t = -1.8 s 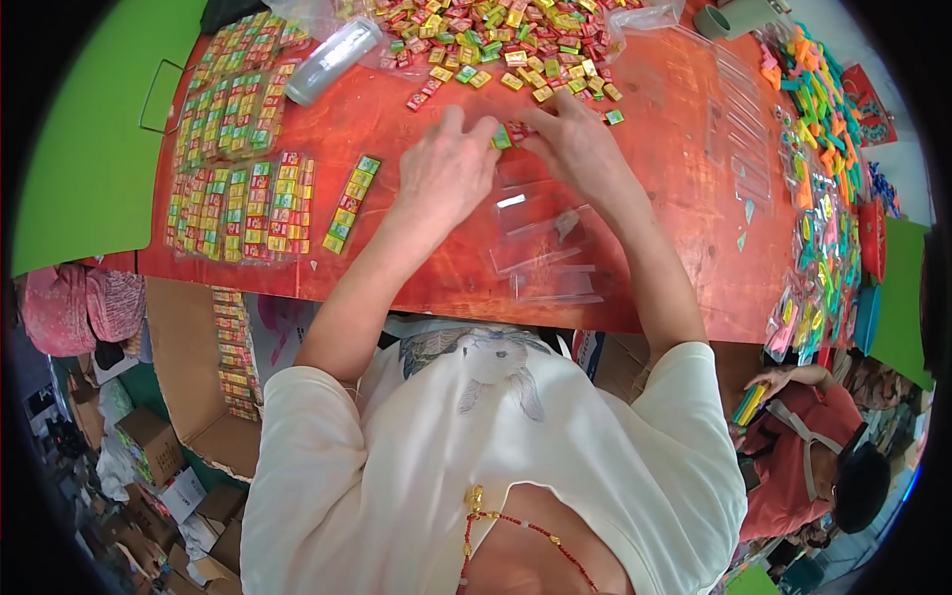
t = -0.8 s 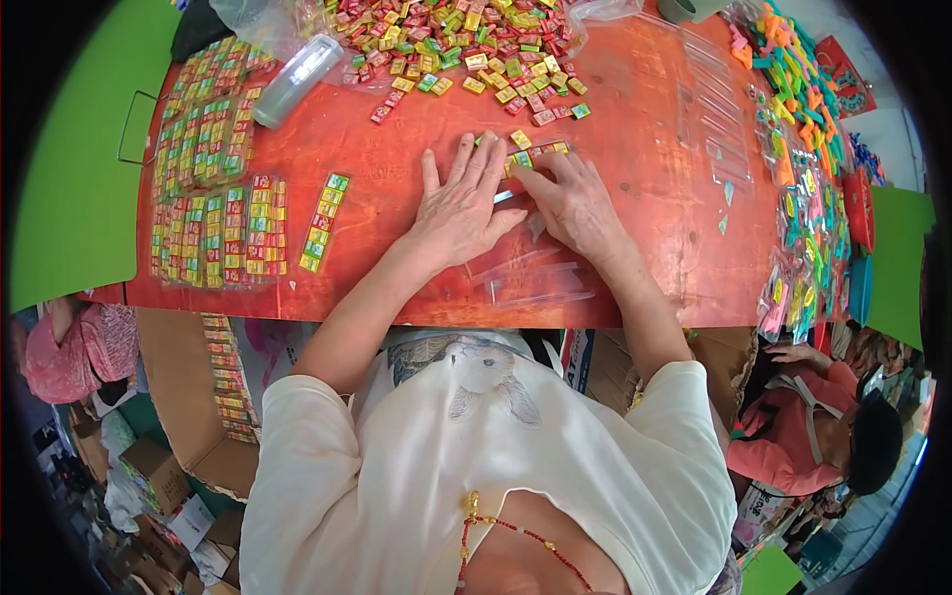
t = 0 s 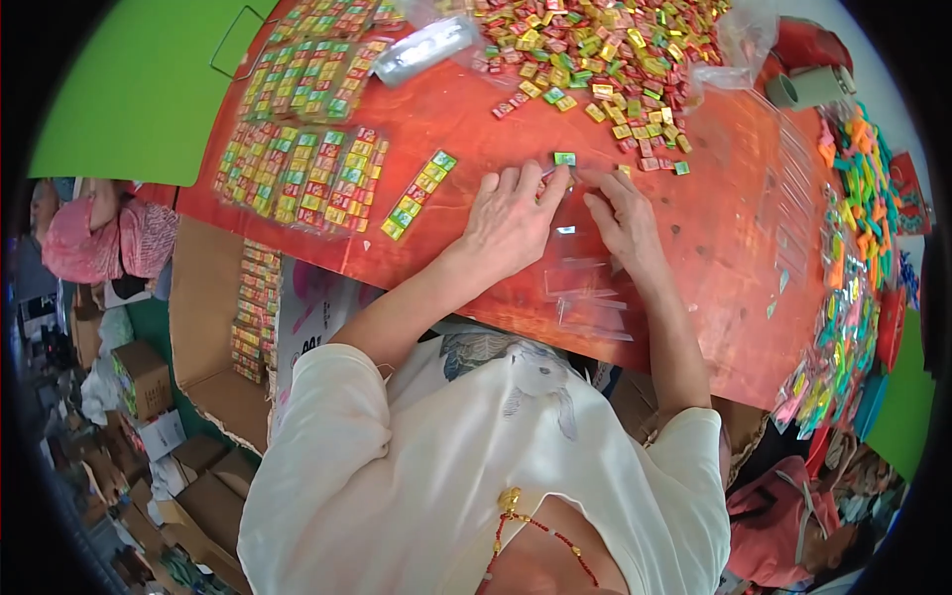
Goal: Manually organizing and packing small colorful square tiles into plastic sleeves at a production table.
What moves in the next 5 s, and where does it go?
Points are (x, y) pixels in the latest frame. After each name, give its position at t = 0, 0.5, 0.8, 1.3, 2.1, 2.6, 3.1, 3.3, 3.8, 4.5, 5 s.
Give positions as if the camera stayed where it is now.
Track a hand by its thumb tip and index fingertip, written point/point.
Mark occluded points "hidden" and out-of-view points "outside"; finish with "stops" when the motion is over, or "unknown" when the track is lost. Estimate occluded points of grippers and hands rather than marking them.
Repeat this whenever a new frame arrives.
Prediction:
clear plastic sleeve: (547, 178) (428, 169) (417, 159) (406, 178) stops
clear plastic sleeve: (574, 241) (574, 241) (585, 242) (594, 214) stops
clear plastic sleeve: (583, 280) (583, 280) (580, 279) (573, 255) stops
row of mostly red tiles: (547, 178) (428, 169) (417, 159) (406, 178) stops
small yellow tile: (623, 171) (623, 171) (623, 171) (622, 173) (595, 167) stops
small red tile: hidden hidden hidden hidden hidden hidden hidden (636, 157) (607, 177) stops
left hand: (535, 214)/(561, 169) (435, 206)/(440, 153) (425, 192)/(439, 146) (529, 170)/(537, 139) (526, 139)/(507, 126) (552, 170)/(547, 148) (552, 131)/(547, 114) (553, 106)/(553, 96) (543, 142)/(529, 132) (564, 192)/(573, 148) (582, 180)/(582, 157)
right hand: (592, 199)/(586, 174) (606, 208)/(602, 181) (604, 259)/(598, 231) (619, 194)/(624, 172) (629, 184)/(634, 167) (611, 188)/(614, 170) (641, 159)/(646, 145) (638, 169)/(642, 156) (610, 192)/(614, 174) (637, 184)/(638, 167) (616, 193)/(615, 163)

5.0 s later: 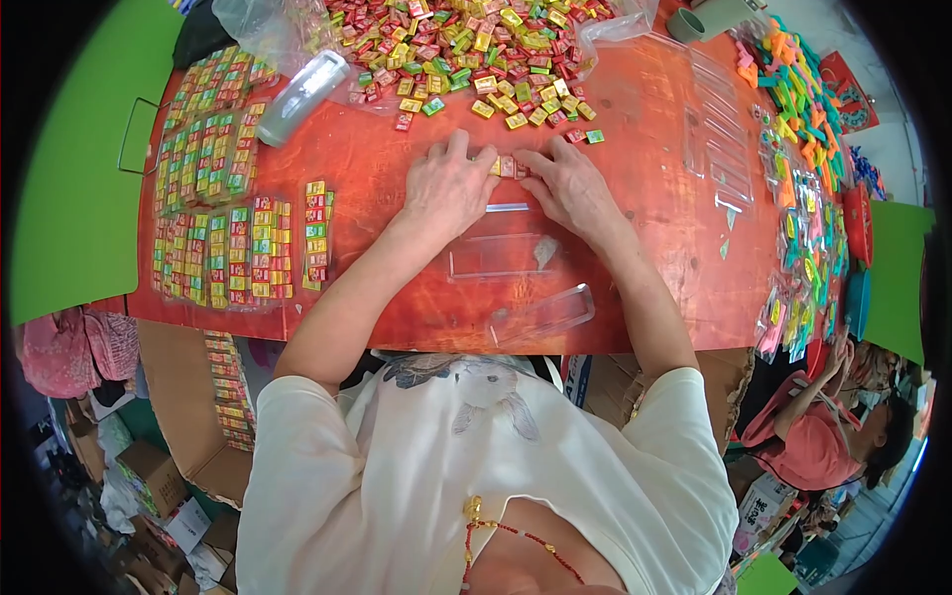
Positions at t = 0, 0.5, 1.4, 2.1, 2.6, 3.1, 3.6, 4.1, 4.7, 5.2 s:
clear plastic sleeve: (498, 220) (498, 220) (516, 228) (491, 216) (488, 206) (315, 205) (314, 220) (298, 223) (296, 242) (296, 242)
clear plastic sleeve: (497, 257) (497, 257) (497, 257) (497, 257) (497, 257) (497, 257) (497, 257) (497, 257) (492, 204) (481, 210)
clear plastic sleeve: (541, 315) (541, 315) (541, 315) (541, 315) (541, 315) (541, 315) (541, 315) (541, 315) (523, 264) (534, 266)
small yellow tile: (495, 165) (514, 214) (515, 227) hidden hidden hidden hidden hidden hidden hidden
small red tile: (507, 167) (524, 213) (530, 225) (491, 213) (492, 205) hidden hidden hidden hidden hidden
small red tile: (521, 168) (537, 212) (542, 221) (505, 209) (510, 197) hidden hidden hidden hidden hidden
left hand: (492, 178)/(485, 155) (506, 220)/(503, 196) (476, 253)/(478, 204) (481, 229)/(483, 181) (487, 222)/(479, 181) (346, 212)/(313, 187) (337, 224)/(308, 195) (320, 225)/(311, 182) (419, 142)/(401, 108) (425, 139)/(419, 121)
right hand: (530, 182)/(521, 152) (544, 220)/(540, 195) (558, 223)/(556, 206) (528, 216)/(523, 196) (542, 185)/(541, 176) (549, 182)/(545, 173) (548, 188)/(545, 178) (542, 205)/(539, 186) (518, 228)/(521, 188) (459, 129)/(459, 112)

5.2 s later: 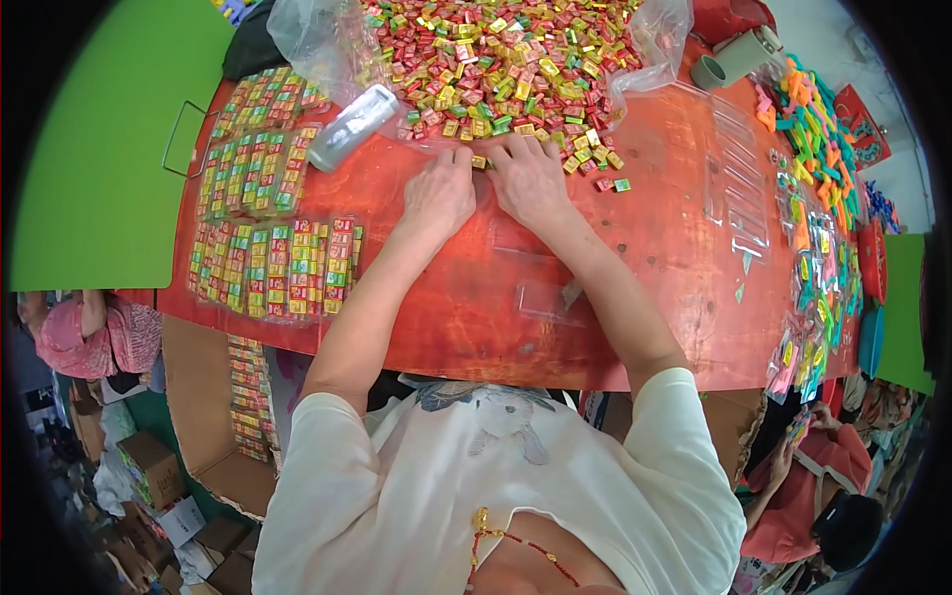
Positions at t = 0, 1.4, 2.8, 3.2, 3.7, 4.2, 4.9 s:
row of mostly yellow tiles: hidden hidden (517, 172) (527, 169) (497, 179) stops
left hand: (464, 179)/(459, 162) (496, 195)/(486, 169) (503, 173)/(494, 148) (526, 180)/(520, 155) (485, 187)/(480, 139) (481, 208)/(474, 162) (483, 203)/(478, 170)
right hand: (495, 172)/(496, 156) (530, 176)/(534, 164) (537, 151)/(544, 140) (559, 156)/(567, 156) (542, 191)/(553, 192) (537, 170)/(548, 170) (527, 190)/(521, 161)

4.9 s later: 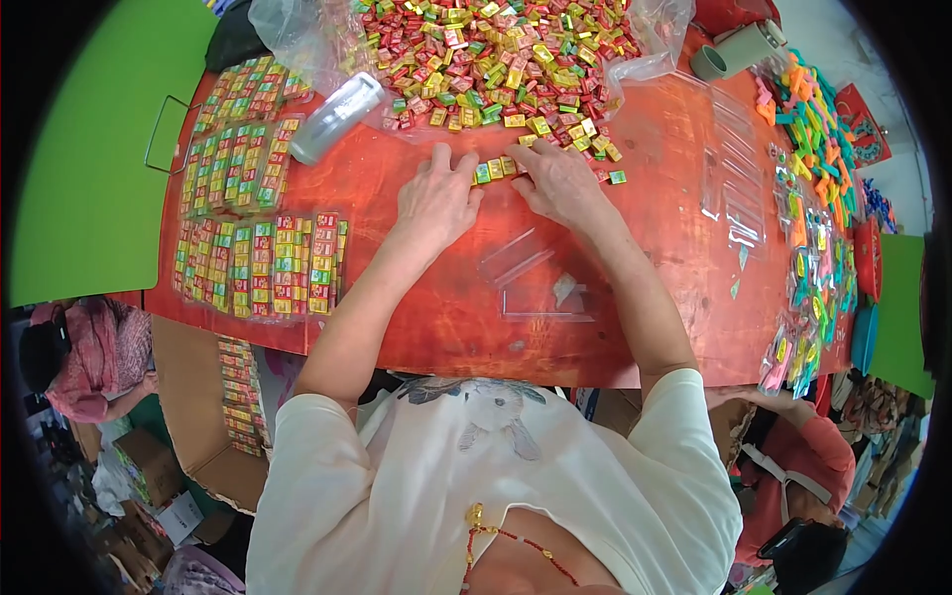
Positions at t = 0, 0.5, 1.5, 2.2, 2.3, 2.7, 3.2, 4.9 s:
clear plastic sleeve: (515, 259) (515, 259) (535, 241) (524, 227) (518, 228) (513, 231) (504, 245) (322, 263)
row of mostly yellow tiles: (495, 170) (505, 184) (536, 238) (523, 225) (518, 228) (514, 230) (504, 244) (322, 263)
small red tile: hidden hidden hidden hidden hidden (535, 211) (531, 227) (324, 218)
left hand: (474, 196)/(468, 160) (486, 203)/(483, 183) (522, 285)/(522, 226) (529, 252)/(537, 210) (525, 249)/(532, 211) (520, 245)/(525, 219) (480, 202)/(493, 187) (446, 219)/(437, 197)
right hand: (519, 181)/(513, 152) (524, 188)/(521, 169) (559, 230)/(556, 220) (567, 129)/(571, 125) (569, 133)/(571, 127) (542, 208)/(549, 203) (542, 207)/(546, 200) (556, 192)/(557, 181)

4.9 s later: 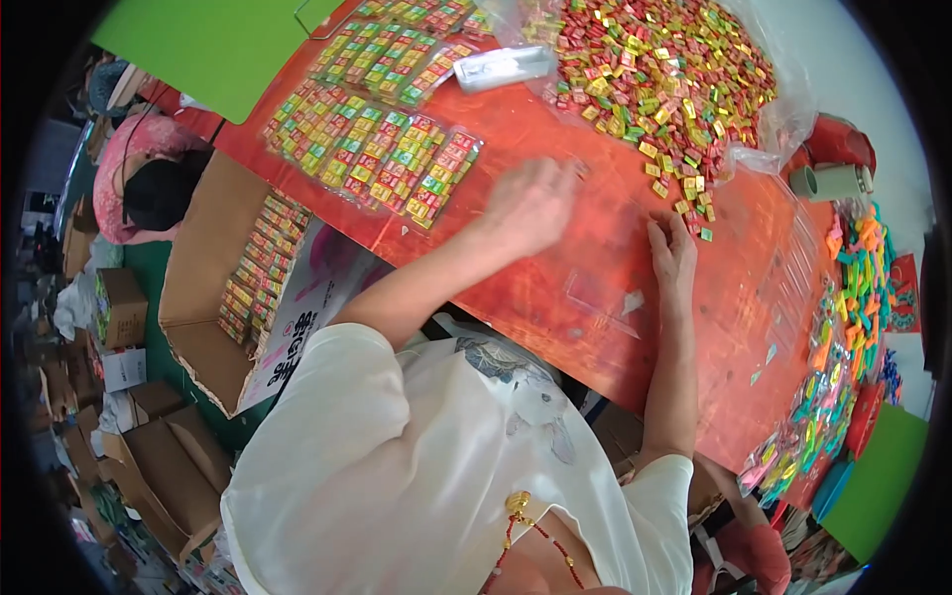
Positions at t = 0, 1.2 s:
left hand: (561, 193)/(561, 172) (616, 177)/(629, 156)
right hand: (650, 221)/(652, 213) (630, 179)/(641, 145)

